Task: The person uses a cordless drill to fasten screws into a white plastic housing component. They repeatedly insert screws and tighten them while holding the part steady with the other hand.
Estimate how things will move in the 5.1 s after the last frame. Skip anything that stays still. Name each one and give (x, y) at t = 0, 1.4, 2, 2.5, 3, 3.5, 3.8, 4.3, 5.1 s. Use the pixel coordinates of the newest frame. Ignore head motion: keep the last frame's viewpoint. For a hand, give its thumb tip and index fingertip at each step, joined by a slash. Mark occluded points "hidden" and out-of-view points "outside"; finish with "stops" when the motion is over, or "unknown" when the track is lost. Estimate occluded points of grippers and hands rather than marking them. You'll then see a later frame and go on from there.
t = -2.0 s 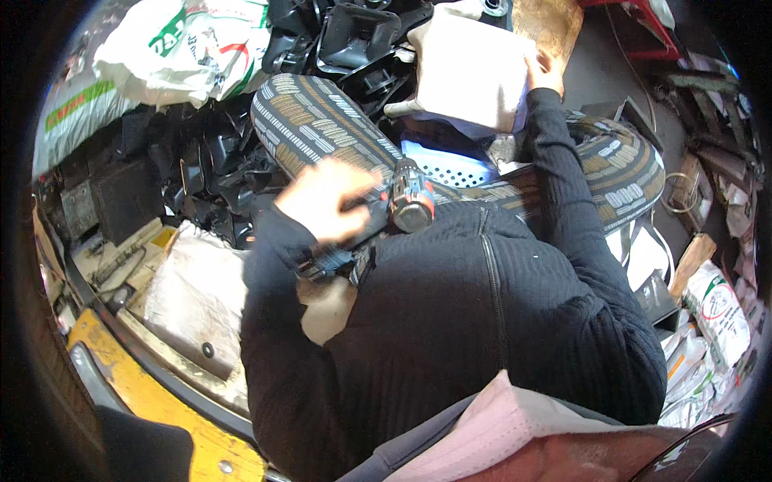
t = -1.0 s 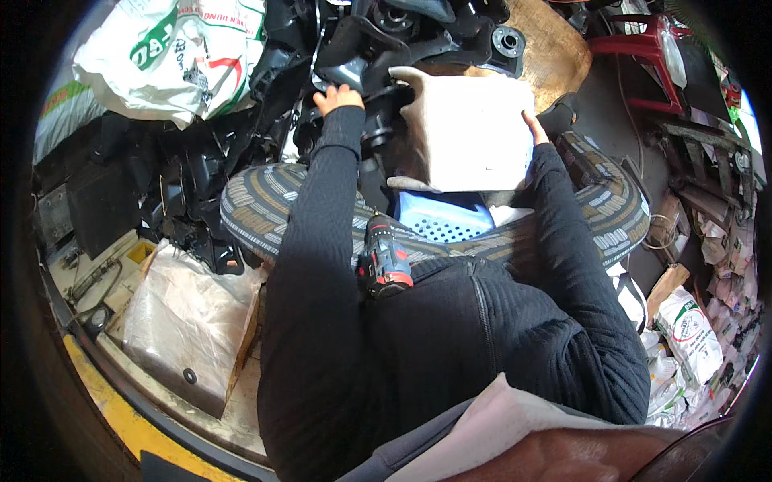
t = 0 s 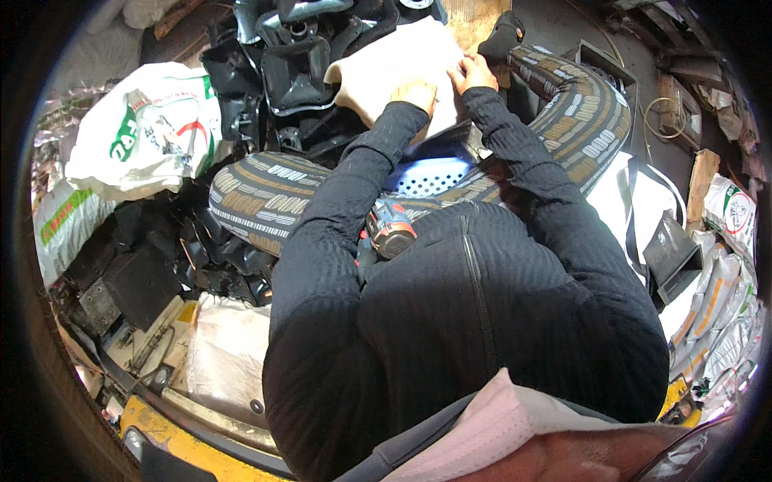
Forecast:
white cloth-covered work block: (401, 75) (396, 102) (386, 86) (395, 80) stops
left hand: (432, 98)/(428, 90) (351, 90)/(345, 87) (452, 103)/(451, 93) (446, 86)/(444, 76) (522, 146)/(544, 128) (493, 124)/(502, 112) (491, 119)/(497, 107) (491, 120)/(499, 108) (327, 258)/(326, 254)
right hand: (448, 71)/(462, 64) (441, 87)/(444, 77) (595, 343)/(584, 321) (650, 290)/(670, 242) (577, 118)/(557, 103) (663, 250)/(661, 253) (654, 248)/(653, 250) (657, 251)/(656, 253) (676, 171)/(676, 172)

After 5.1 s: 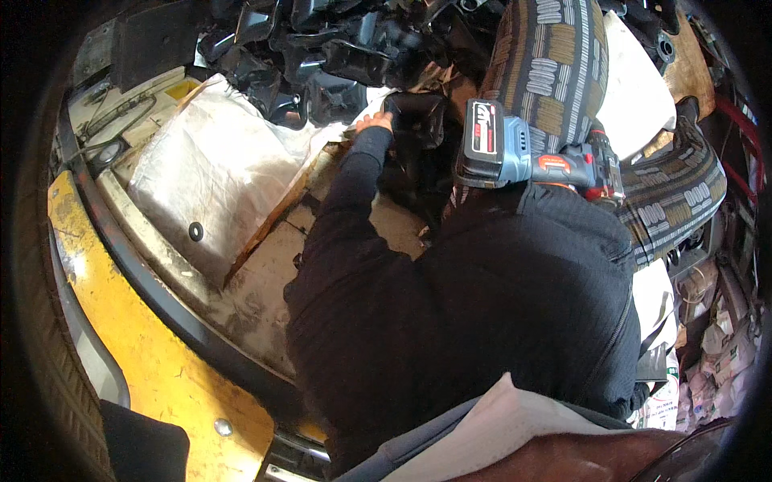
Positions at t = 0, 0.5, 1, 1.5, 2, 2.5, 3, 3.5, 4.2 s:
black plastic horn housing: (416, 127) (361, 20) (621, 77) (683, 144) (683, 144) (683, 144) (683, 144) (645, 133) (633, 107)
round black flange with holes: hidden hidden hidden hidden hidden hidden (672, 205) (652, 97) (623, 91)
handful of small silver screws: hidden hidden hidden (696, 300) (684, 219) hidden hidden hidden (641, 138)
left hand: (385, 125)/(384, 121) (348, 29)/(326, 28) (623, 109)/(645, 117) (711, 267)/(712, 263) (698, 213)/(703, 209) (705, 193)/(718, 206) (620, 66)/(625, 58) (658, 71)/(650, 75) (629, 68)/(628, 46)
right hand: (683, 317)/(681, 317) (665, 332)/(662, 332) (651, 371)/(650, 364) (711, 309)/(692, 311) (706, 210)/(710, 175) (706, 198)/(704, 185) (684, 207)/(685, 208) (669, 143)/(680, 130) (656, 124)/(652, 107)

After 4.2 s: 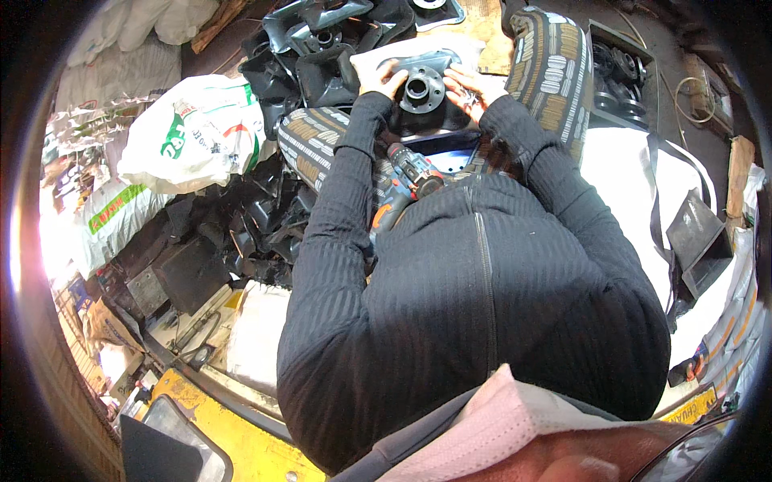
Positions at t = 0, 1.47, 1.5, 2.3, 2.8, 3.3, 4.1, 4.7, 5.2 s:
blue and orange cordless drill: (405, 183) (378, 164) (377, 166) (353, 144) (345, 108) (339, 87) (350, 87) (357, 84) (390, 149)
black plastic horn housing: (422, 96) (425, 82) stops
handful of small silver screws: (467, 95) (435, 112) (434, 113) hidden hidden hidden hidden hidden (459, 105)
left hand: (400, 74)/(388, 60) (403, 184)/(390, 144) (402, 186)/(388, 145) (384, 165)/(368, 134) (372, 130)/(359, 95) (364, 108)/(350, 83) (358, 112)/(347, 78) (368, 108)/(367, 75) (407, 178)/(404, 151)
right hand: (455, 74)/(446, 66) (426, 81)/(409, 82) (426, 83)/(409, 84) (457, 82)/(448, 87) (424, 88)/(433, 97) (421, 79)/(428, 90) (428, 91)/(438, 105) (453, 81)/(447, 87) (463, 81)/(438, 75)

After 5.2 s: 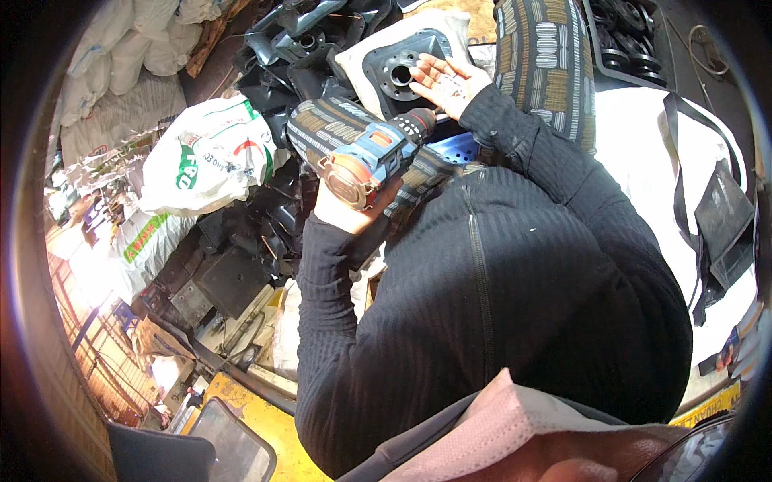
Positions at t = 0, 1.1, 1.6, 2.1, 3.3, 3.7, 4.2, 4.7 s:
blue and orange cordless drill: (376, 154) (355, 160) (370, 172) (384, 178) (355, 118) (355, 126) (389, 162) (350, 151)
handful of small silver screws: (451, 87) (435, 112) (432, 117) (434, 121) hidden hidden (459, 90) (442, 95)
left hand: (398, 181)/(391, 154) (381, 185)/(368, 160) (389, 186)/(379, 158) (399, 202)/(364, 146) (356, 145)/(344, 121) (362, 156)/(341, 126) (404, 185)/(399, 158) (381, 178)/(372, 156)
right hand: (451, 60)/(423, 59) (410, 89)/(393, 102) (411, 91)/(397, 99) (406, 100)/(395, 115) (420, 84)/(429, 93) (420, 84)/(429, 93) (455, 60)/(433, 62) (424, 74)/(405, 80)

